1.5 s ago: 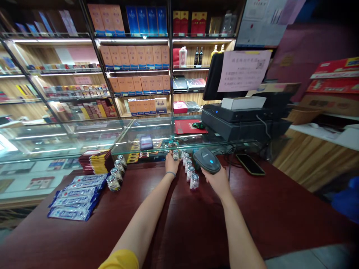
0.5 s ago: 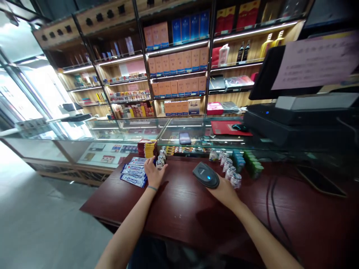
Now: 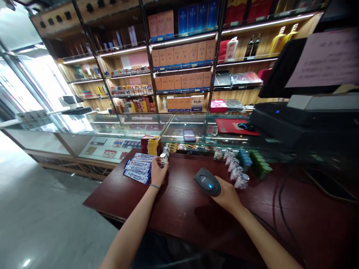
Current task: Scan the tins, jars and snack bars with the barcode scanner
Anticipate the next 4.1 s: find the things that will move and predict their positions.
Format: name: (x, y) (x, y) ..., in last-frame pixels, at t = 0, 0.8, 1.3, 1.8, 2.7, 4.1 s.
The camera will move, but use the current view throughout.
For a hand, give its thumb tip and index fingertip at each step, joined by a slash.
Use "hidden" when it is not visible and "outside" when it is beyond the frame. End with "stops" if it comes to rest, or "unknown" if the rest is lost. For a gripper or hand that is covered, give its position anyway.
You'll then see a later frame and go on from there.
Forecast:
dark gray barcode scanner: (208, 182) (205, 187) (221, 179) (256, 167) (266, 164) (210, 179)
small silver-lidded jar: (163, 159) (174, 164) (181, 168) (198, 164) (221, 156) (220, 157)
left hand: (167, 163)/(161, 158) (173, 163)/(171, 157) (182, 169)/(177, 160) (201, 170)/(198, 160) (222, 161)/(221, 152) (168, 161)/(163, 152)
right hand: (211, 188)/(207, 182) (212, 196)/(206, 183) (220, 186)/(219, 177) (246, 173)/(249, 168) (258, 170)/(263, 165) (214, 185)/(211, 178)

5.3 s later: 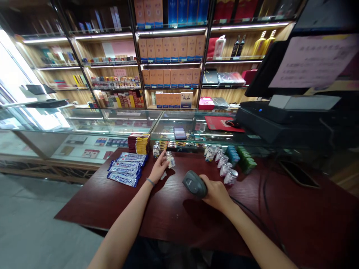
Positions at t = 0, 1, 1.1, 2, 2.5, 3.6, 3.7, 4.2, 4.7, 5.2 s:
dark gray barcode scanner: (195, 185) (254, 162) (256, 163) (252, 166) (209, 176) (190, 188) (191, 187) (213, 176) (245, 164) (249, 163)
small silver-lidded jar: (170, 160) (210, 159) stops
small silver-lidded jar: (156, 151) (156, 151) (156, 151) (156, 151) (156, 151) (167, 161) (167, 161) (177, 164) (208, 167) (214, 163)
left hand: (169, 161)/(165, 150) (213, 165)/(207, 154) (214, 165)/(208, 154) (193, 154)/(187, 147) (161, 154)/(153, 143) (164, 154)/(166, 151) (165, 155)/(166, 151) (179, 164)/(176, 158) (212, 169)/(206, 160) (220, 169)/(212, 157)
right hand: (204, 192)/(199, 180) (243, 167)/(253, 160) (245, 167)/(253, 160) (238, 171)/(250, 163) (209, 180)/(207, 170) (200, 193)/(196, 186) (201, 192)/(195, 183) (216, 179)/(216, 169) (241, 169)/(251, 163) (243, 169)/(254, 164)

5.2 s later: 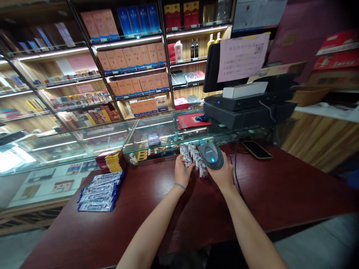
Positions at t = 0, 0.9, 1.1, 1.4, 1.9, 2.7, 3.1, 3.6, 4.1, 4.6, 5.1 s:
dark gray barcode scanner: (211, 155) (175, 174) (172, 181) (172, 180) (172, 187) (168, 194) (175, 184) (205, 156) (214, 153) stops
small silver-lidded jar: (133, 158) (133, 158) (131, 160) (133, 161) (143, 168) (145, 173) (147, 173) (159, 166) (191, 171) stops
left hand: (193, 165)/(184, 156) (138, 163)/(126, 154) (141, 162)/(128, 153) (138, 162)/(132, 155) (140, 166)/(137, 158) (143, 171)/(139, 162) (145, 172)/(142, 165) (159, 168)/(154, 159) (193, 175)/(190, 165) (195, 175)/(188, 164) (179, 172)/(169, 161)
right hand: (207, 161)/(215, 154) (178, 179)/(176, 171) (177, 185)/(173, 179) (177, 185)/(173, 178) (178, 189)/(173, 178) (177, 195)/(170, 185) (182, 185)/(177, 176) (202, 164)/(209, 154) (210, 159)/(218, 153) (212, 158)/(221, 152) (209, 157)/(214, 154)

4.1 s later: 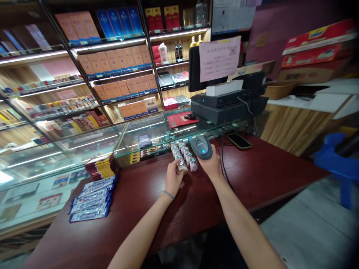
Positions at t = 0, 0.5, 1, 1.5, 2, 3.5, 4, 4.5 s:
dark gray barcode scanner: (201, 147) (203, 145) (201, 145) (177, 149) (153, 169) (148, 182) (147, 184) (167, 158)
blue and white snack bar: (100, 182) (100, 182) (100, 182) (100, 182) (100, 182) (105, 186) (107, 184) (139, 173)
left hand: (184, 170)/(180, 161) (186, 170)/(179, 161) (170, 169)/(160, 160) (113, 178)/(110, 174) (92, 188)/(90, 181) (115, 182)/(120, 180) (117, 185)/(123, 182) (148, 175)/(151, 172)
right hand: (198, 153)/(204, 147) (199, 152)/(206, 146) (196, 152)/(201, 148) (173, 158)/(177, 150) (153, 176)/(153, 168) (151, 187)/(147, 176) (152, 191)/(149, 181) (163, 167)/(167, 156)

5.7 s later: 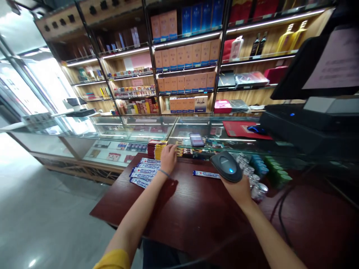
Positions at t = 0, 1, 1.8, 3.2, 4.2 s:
dark gray barcode scanner: (226, 167) (201, 164) (200, 175) (230, 154) (275, 144)
yellow and maroon snack box: (161, 144) (163, 145) (173, 158) (179, 155) (215, 163)
left hand: (176, 152)/(178, 145) (162, 151)/(166, 145) (173, 161)/(170, 158) (179, 161)/(177, 159) (214, 167)/(217, 168)
right hand: (219, 172)/(223, 167) (205, 171)/(202, 165) (199, 182)/(201, 174) (225, 161)/(226, 156) (265, 153)/(270, 154)

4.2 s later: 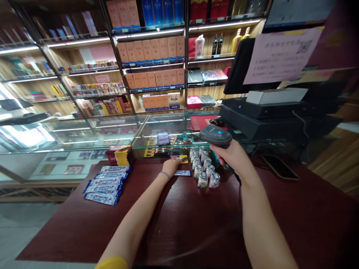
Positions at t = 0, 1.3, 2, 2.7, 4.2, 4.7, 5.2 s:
dark gray barcode scanner: (216, 136) (165, 163) (166, 165) (161, 172) hidden (218, 134) (197, 144)
yellow and maroon snack box: (119, 149) (120, 150) (138, 161) (139, 162) (179, 158) stops
left hand: (180, 164)/(182, 163) (120, 155)/(125, 149) (135, 165)/(133, 164) (136, 166)/(134, 164) (174, 163)/(174, 163) (184, 162)/(181, 163) (180, 161)/(181, 158)
right hand: (209, 146)/(214, 146) (164, 173)/(164, 169) (165, 173)/(165, 161) (163, 181)/(164, 172) unknown

